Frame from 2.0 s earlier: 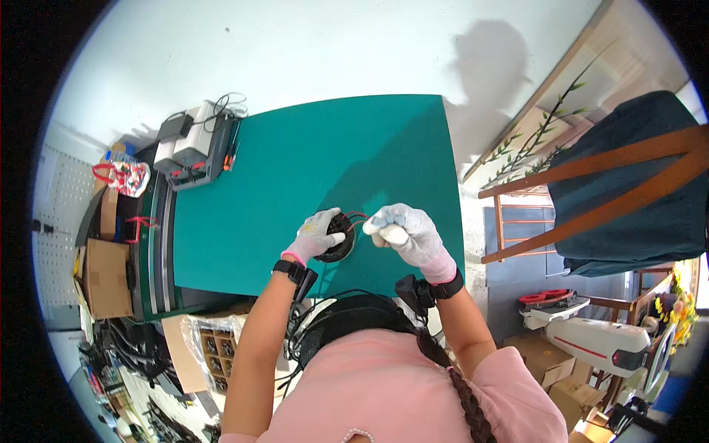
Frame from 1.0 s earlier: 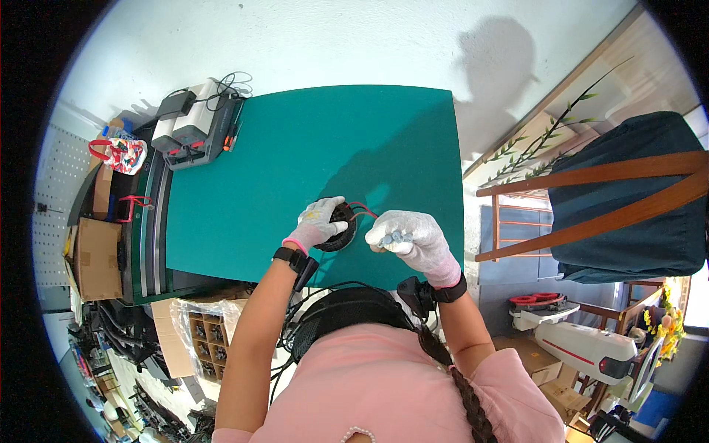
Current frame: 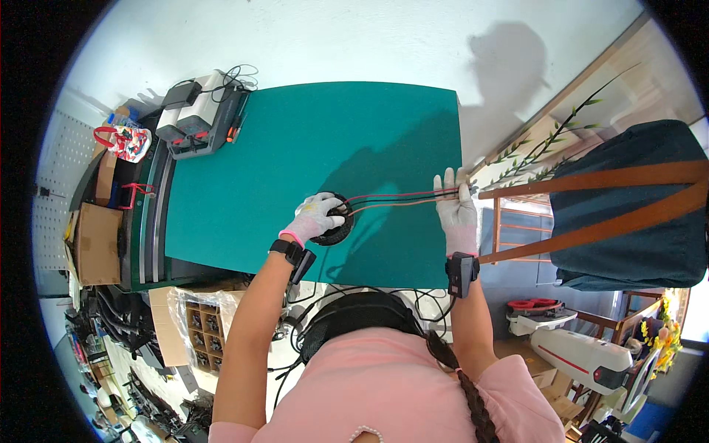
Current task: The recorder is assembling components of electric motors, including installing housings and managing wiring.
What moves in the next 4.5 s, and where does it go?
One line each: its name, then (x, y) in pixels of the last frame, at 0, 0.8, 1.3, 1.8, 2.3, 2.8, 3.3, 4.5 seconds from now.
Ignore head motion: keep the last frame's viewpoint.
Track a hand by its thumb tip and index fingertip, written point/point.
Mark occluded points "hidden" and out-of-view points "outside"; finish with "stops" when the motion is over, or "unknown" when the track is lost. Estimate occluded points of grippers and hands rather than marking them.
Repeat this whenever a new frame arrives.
round black and silver electric motor with lead wires: (331, 219) (330, 198) stops
left hand: (341, 223)/(340, 206) (321, 206)/(337, 197) (326, 216)/(335, 215) (332, 207)/(343, 208) (340, 200)/(348, 204) (345, 200)/(349, 198) (347, 203)/(351, 202) (432, 240)/(443, 221)
right hand: (467, 183)/(468, 176) (453, 216)/(450, 217) (447, 245)/(442, 244) (450, 247)/(446, 246) (453, 241)/(451, 240) (454, 241)/(454, 237) (462, 234)/(463, 230) (462, 242)/(455, 236)

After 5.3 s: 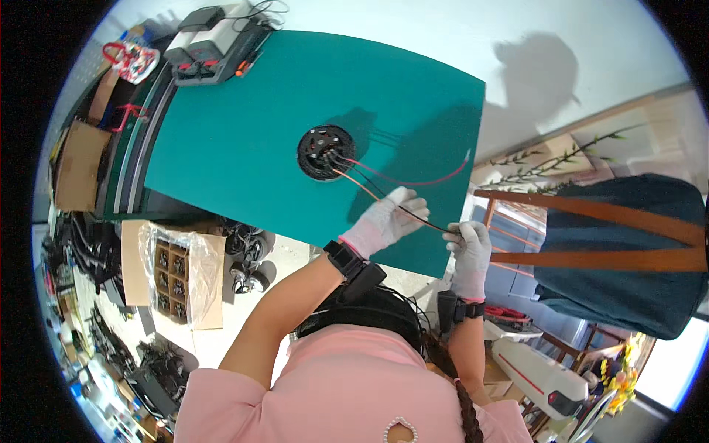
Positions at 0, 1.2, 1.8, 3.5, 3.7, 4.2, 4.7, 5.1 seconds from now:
left hand: (403, 193)/(412, 194) (337, 165)/(350, 164) (344, 165)/(354, 161) (349, 161)/(357, 160) (348, 161)/(358, 160) (313, 176)/(322, 174) (297, 140)/(303, 137) (314, 143)/(322, 140)
right hand: (466, 223)/(462, 224) (361, 179)/(363, 172) (360, 181)/(360, 185) (430, 240)/(433, 234) (440, 231)/(441, 225) (459, 193)/(459, 185) (449, 192)/(456, 179) (450, 208)/(464, 196)

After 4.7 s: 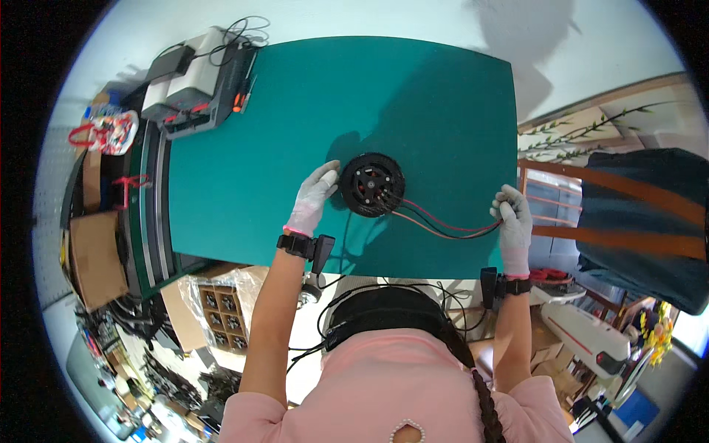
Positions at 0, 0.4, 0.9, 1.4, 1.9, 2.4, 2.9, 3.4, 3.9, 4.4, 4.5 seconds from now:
round black and silver electric motor with lead wires: (372, 185) (374, 187) (375, 188) (374, 188) (374, 185) (408, 217) (478, 289) (480, 317) (440, 312) (411, 325) (414, 322)
left hand: (332, 173)/(335, 164) (350, 171)/(356, 162) (350, 171)/(356, 164) (352, 170)/(359, 162) (357, 165)/(364, 159) (357, 224)/(368, 188) (439, 349)/(429, 310) (415, 359)/(435, 330) (375, 354)/(397, 312) (312, 279)/(353, 290) (334, 297)/(370, 309)
right hand: (504, 203)/(507, 185) (507, 221)/(518, 205) (498, 222)/(516, 208) (391, 193)/(389, 179) (376, 208)/(361, 187) (446, 207)/(429, 189) (501, 248)/(475, 221) (518, 321)/(525, 265) (493, 313)/(493, 259) (460, 356)/(466, 292) (464, 356)/(471, 292)

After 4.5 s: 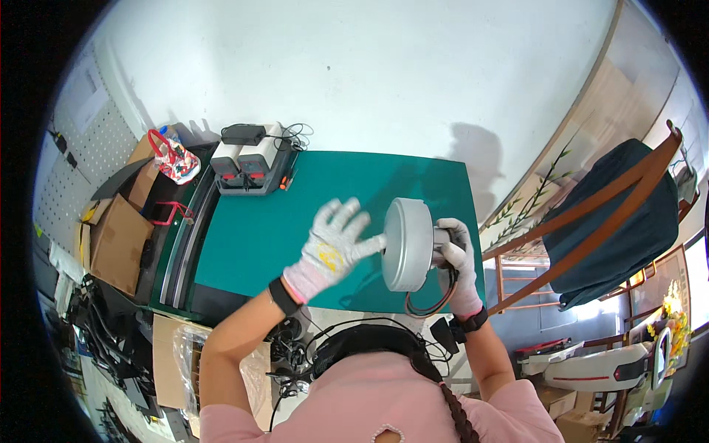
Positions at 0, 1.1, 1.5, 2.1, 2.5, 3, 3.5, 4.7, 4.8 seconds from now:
round black and silver electric motor with lead wires: (414, 245) (419, 264) (439, 239) (416, 235) (397, 235) (382, 272) (400, 249) (406, 249) (406, 249)
left hand: (364, 251)/(390, 233) (365, 259)/(391, 261) (389, 214)/(406, 234) (362, 217)/(388, 234) (379, 258)/(368, 211) (346, 233)/(376, 240) (298, 243)/(300, 240) (394, 244)/(395, 240) (393, 244)/(395, 241)
right hand: (447, 247)/(441, 224) (437, 297)/(449, 255) (436, 264)/(417, 253) (428, 241)/(388, 238) (427, 248)/(420, 234) (382, 302)/(377, 276) (400, 258)/(394, 242) (489, 241)/(485, 243) (493, 244)/(488, 248)

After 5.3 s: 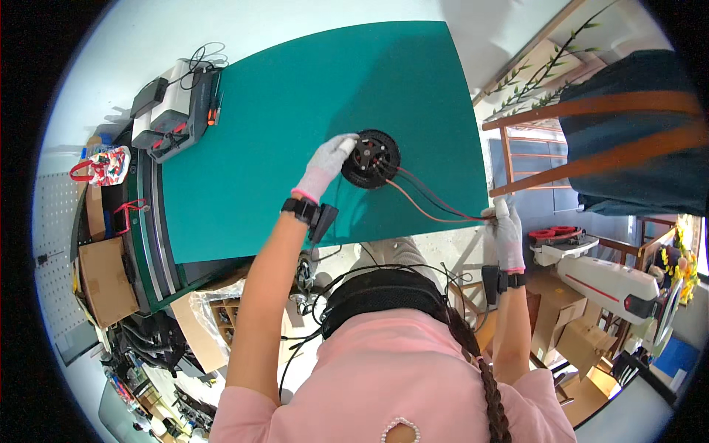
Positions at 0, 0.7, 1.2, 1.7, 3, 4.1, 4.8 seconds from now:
left hand: (350, 141)/(356, 136) (365, 153)/(371, 132) (363, 165)/(369, 142) (359, 169)/(366, 147) (329, 160)/(333, 153) (362, 179)/(366, 183) (367, 169)/(376, 173)
right hand: (499, 198)/(492, 202) (498, 217)/(492, 216) (456, 115)/(456, 102) (433, 175)/(424, 178) (385, 143)/(384, 140) (411, 188)/(405, 183) (390, 163)/(383, 160)

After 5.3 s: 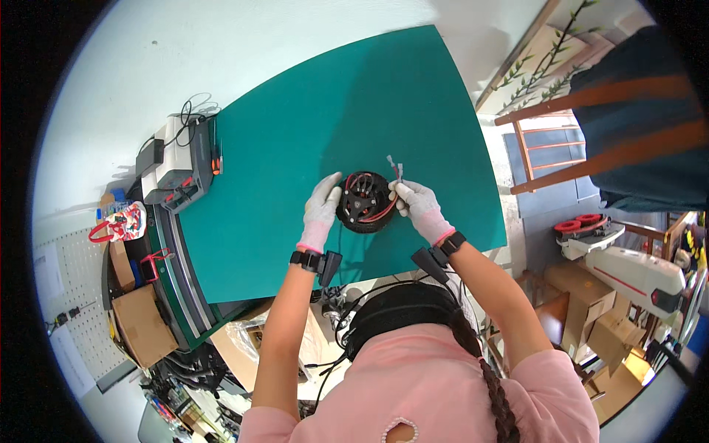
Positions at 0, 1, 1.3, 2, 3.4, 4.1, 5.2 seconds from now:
round black and silver electric motor with lead wires: (366, 202) (374, 206) (376, 206) (378, 205) (380, 204) (382, 203) (382, 198)
left hand: (336, 192)/(337, 180) (356, 179)/(363, 184) (358, 189)/(369, 187) (366, 189)/(366, 184) (374, 188)/(368, 172) (374, 196)/(371, 173) (371, 199)/(366, 172)
right hand: (398, 185)/(389, 188) (383, 179)/(380, 181) (385, 181)/(384, 182) (375, 180)/(376, 178) (377, 181)/(378, 181) (374, 181)/(375, 182) (388, 174)/(389, 168)

